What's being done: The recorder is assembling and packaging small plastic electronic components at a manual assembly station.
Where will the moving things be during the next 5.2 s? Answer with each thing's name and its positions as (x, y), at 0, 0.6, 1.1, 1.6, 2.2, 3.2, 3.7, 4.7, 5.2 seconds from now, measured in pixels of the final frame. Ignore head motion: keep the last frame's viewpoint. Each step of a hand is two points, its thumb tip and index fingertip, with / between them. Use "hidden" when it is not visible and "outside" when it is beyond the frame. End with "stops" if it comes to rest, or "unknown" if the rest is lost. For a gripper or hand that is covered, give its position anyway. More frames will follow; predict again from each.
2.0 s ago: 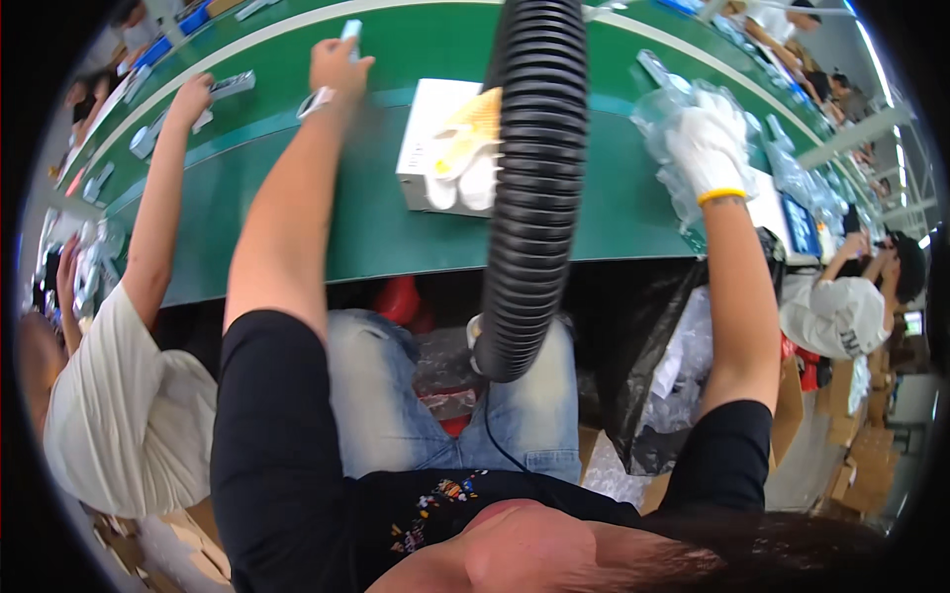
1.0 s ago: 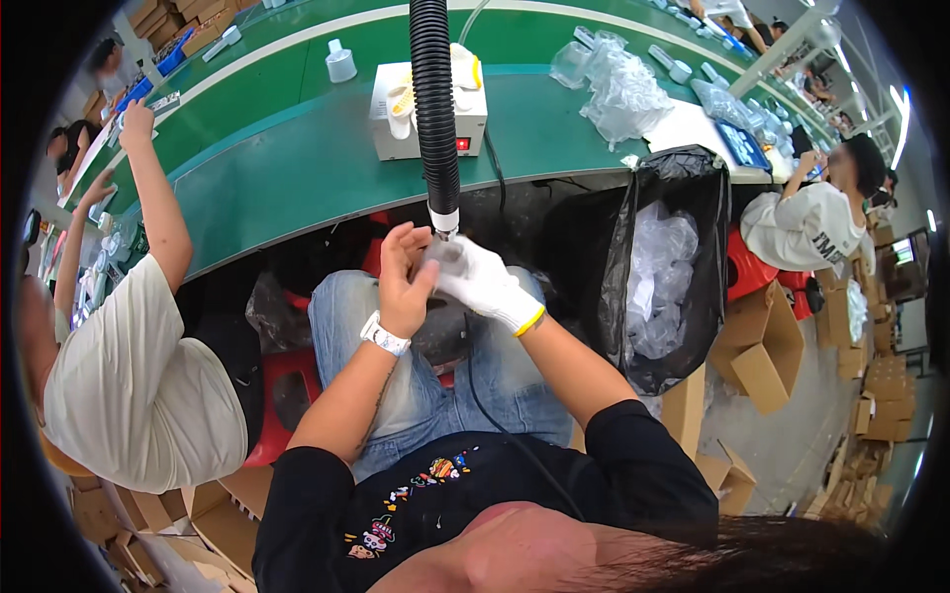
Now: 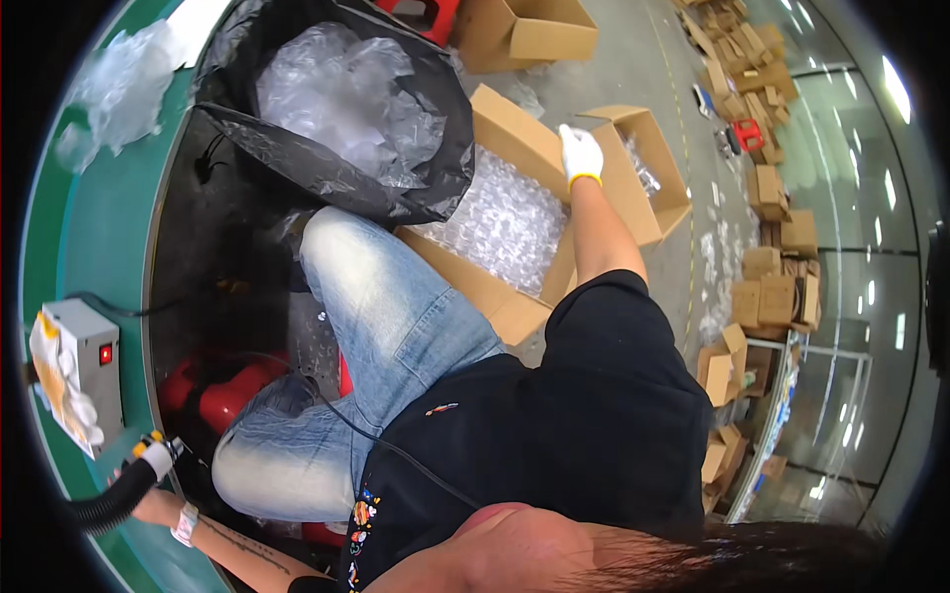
clear plastic cover: hidden hidden hidden hidden (148, 459) (149, 458) (136, 476) (134, 528) (133, 522)
bag of clear plastic parts: hidden (410, 247) hidden hidden (73, 213) (57, 255) (55, 241) stops
left hand: (123, 466)/(116, 460) (114, 536)/(108, 526) (104, 498)/(101, 501) (137, 497)/(129, 502) (125, 453)/(120, 459) (128, 455)/(124, 460) (114, 470)/(110, 469) (106, 517)/(107, 513) (107, 515)/(109, 513)
right hand: (560, 127)/(568, 133) (406, 217)/(411, 210) (421, 197)/(401, 194) (453, 173)/(466, 153) unknown

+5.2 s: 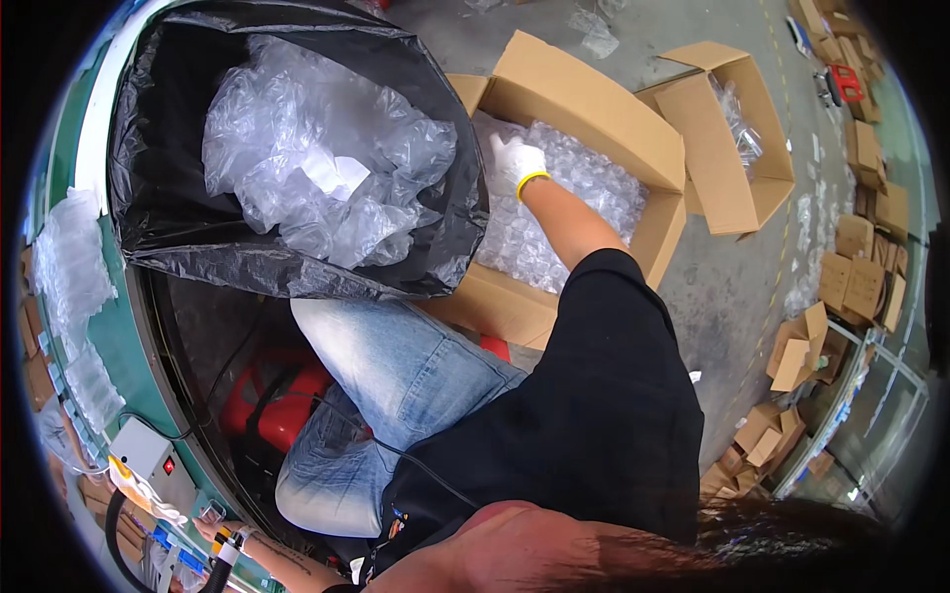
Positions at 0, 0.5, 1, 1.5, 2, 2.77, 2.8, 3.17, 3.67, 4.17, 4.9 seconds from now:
clear plastic cover: (212, 514) (219, 489) (215, 480) (215, 490) (218, 488) (217, 491) (216, 492) (214, 489) (216, 490) (219, 490) (227, 468)
bag of clear plastic parts: (496, 157) (530, 136) (156, 304) (94, 377) (97, 371) (97, 371) (97, 371) (97, 371) (97, 371) (97, 371) hidden
bag of clear plastic parts: hidden hidden hidden hidden hidden (494, 244) (492, 248) (493, 244) (505, 83) (115, 427) (98, 390)
left hand: (191, 517)/(192, 512) (194, 495)/(198, 490) (198, 482)/(196, 483) (198, 492)/(197, 492) (199, 492)/(198, 491) (195, 499)/(193, 495) (194, 499)/(193, 494) (189, 480)/(189, 476) (206, 479)/(199, 481) (200, 491)/(198, 491) (205, 479)/(203, 480)
right hand: (502, 172)/(497, 138) (531, 148)/(543, 99) (155, 365)/(68, 257) (102, 411)/(65, 367) (86, 428)/(48, 381) (485, 234)/(490, 210) (484, 235)/(490, 210) (481, 203)/(489, 175) (529, 94)/(586, 13) (98, 421)/(55, 384) unknown

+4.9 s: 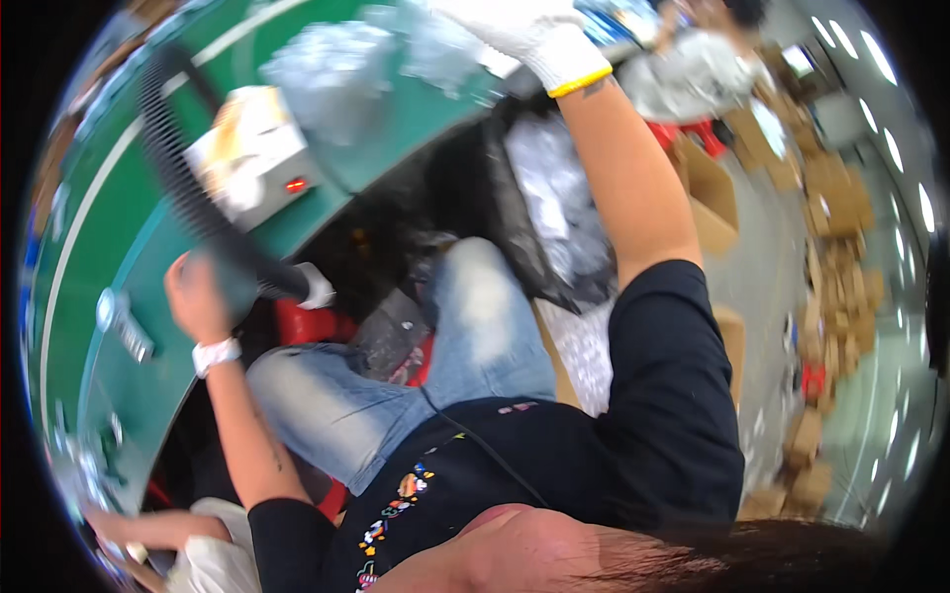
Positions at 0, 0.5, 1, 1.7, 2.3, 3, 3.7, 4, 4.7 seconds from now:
clear plastic cover: (230, 282) (160, 302) (131, 303) (187, 293) (225, 271) (225, 276) (173, 291) (161, 295) (216, 278)
bag of clear plastic parts: hidden (597, 319) (591, 308) (654, 269) (401, 123) (388, 80) (369, 55) stops
left hand: (201, 259)/(187, 259) (142, 267)/(140, 269) (117, 275)/(117, 277) (171, 271)/(164, 269) (208, 246)/(194, 246) (210, 251)/(197, 252) (205, 271)/(187, 262) (163, 272)/(152, 264) (205, 244)/(202, 243)
right hand: outside (606, 317)/(617, 303) (590, 305)/(602, 282) (634, 257)/(647, 246) (417, 125)/(409, 55) (393, 78)/(394, 6) (672, 194)/(677, 191) (602, 309)/(604, 301) (600, 322)/(608, 316)

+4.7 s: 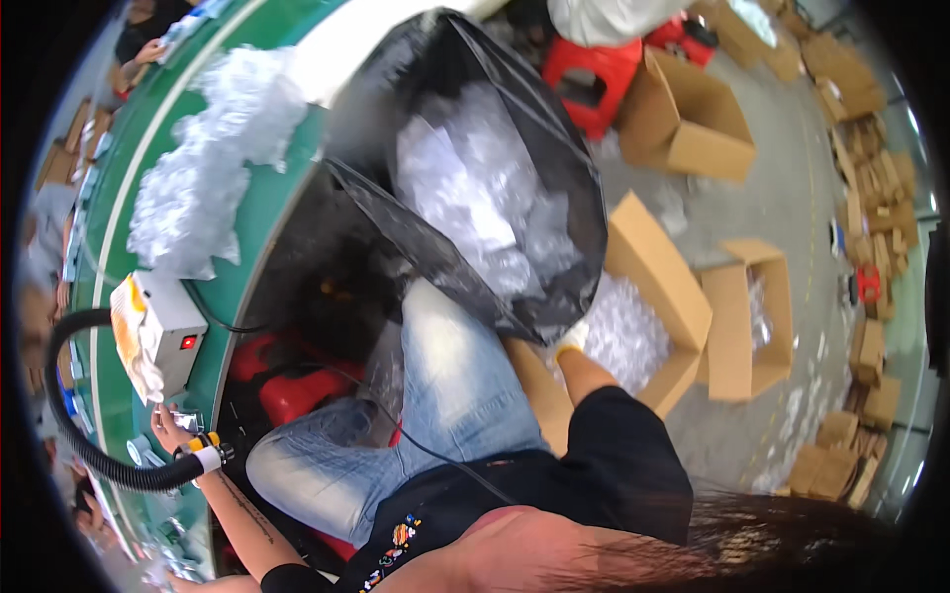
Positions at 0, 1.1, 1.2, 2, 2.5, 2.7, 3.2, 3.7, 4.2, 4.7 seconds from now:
clear plastic cover: (186, 423) (175, 435) (175, 436) (147, 452) (135, 458) (136, 473) (151, 473) (161, 457) (176, 434) (177, 441)
bag of clear plastic parts: (566, 341) (195, 243) stops
bag of clear plastic parts: hidden hidden hidden hidden (574, 307) (563, 300) (569, 300) (555, 234) (237, 211) (217, 215)
left hand: (163, 402)/(162, 398) (154, 426)/(149, 425) (154, 425)/(149, 424) (165, 440)/(150, 434) (112, 432)/(114, 428) (113, 451)/(113, 448) (127, 457)/(127, 454) (148, 433)/(145, 429) stops
right hand: (561, 314)/(569, 303) (196, 250)/(171, 166) (193, 246)/(169, 163) (577, 150)/(581, 143) (561, 312)/(577, 283) (559, 308)/(572, 279) (566, 297)/(573, 271) (546, 230)/(548, 204) (238, 191)/(243, 121) (205, 198)/(197, 107)

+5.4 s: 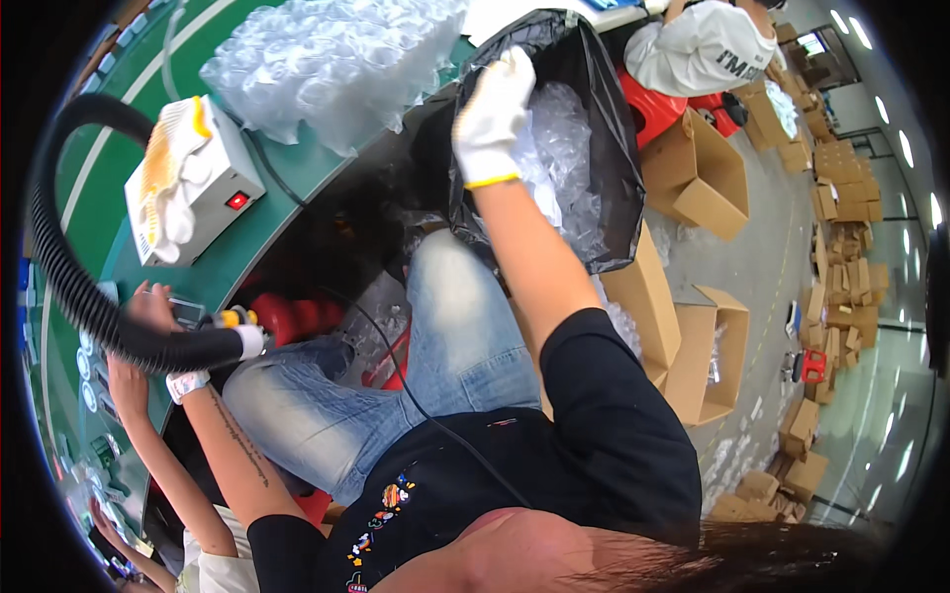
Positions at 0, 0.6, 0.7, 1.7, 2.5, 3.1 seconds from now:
clear plastic cover: (183, 311) (161, 336) (164, 333) (169, 328) (186, 297) (182, 293)
crumpled clear plastic bag: hidden hidden hidden (542, 197) (601, 146) (588, 144)
left hand: (155, 288)/(147, 282) (142, 300)/(139, 292) (139, 309)/(137, 300) (143, 302)/(137, 293) (163, 278)/(151, 270) (162, 274)/(150, 268)
right hand: (494, 62)/(516, 46) (496, 218)/(493, 214) (494, 235)/(491, 230) (533, 202)/(534, 186) (617, 151)/(624, 146) (612, 164)/(592, 155)

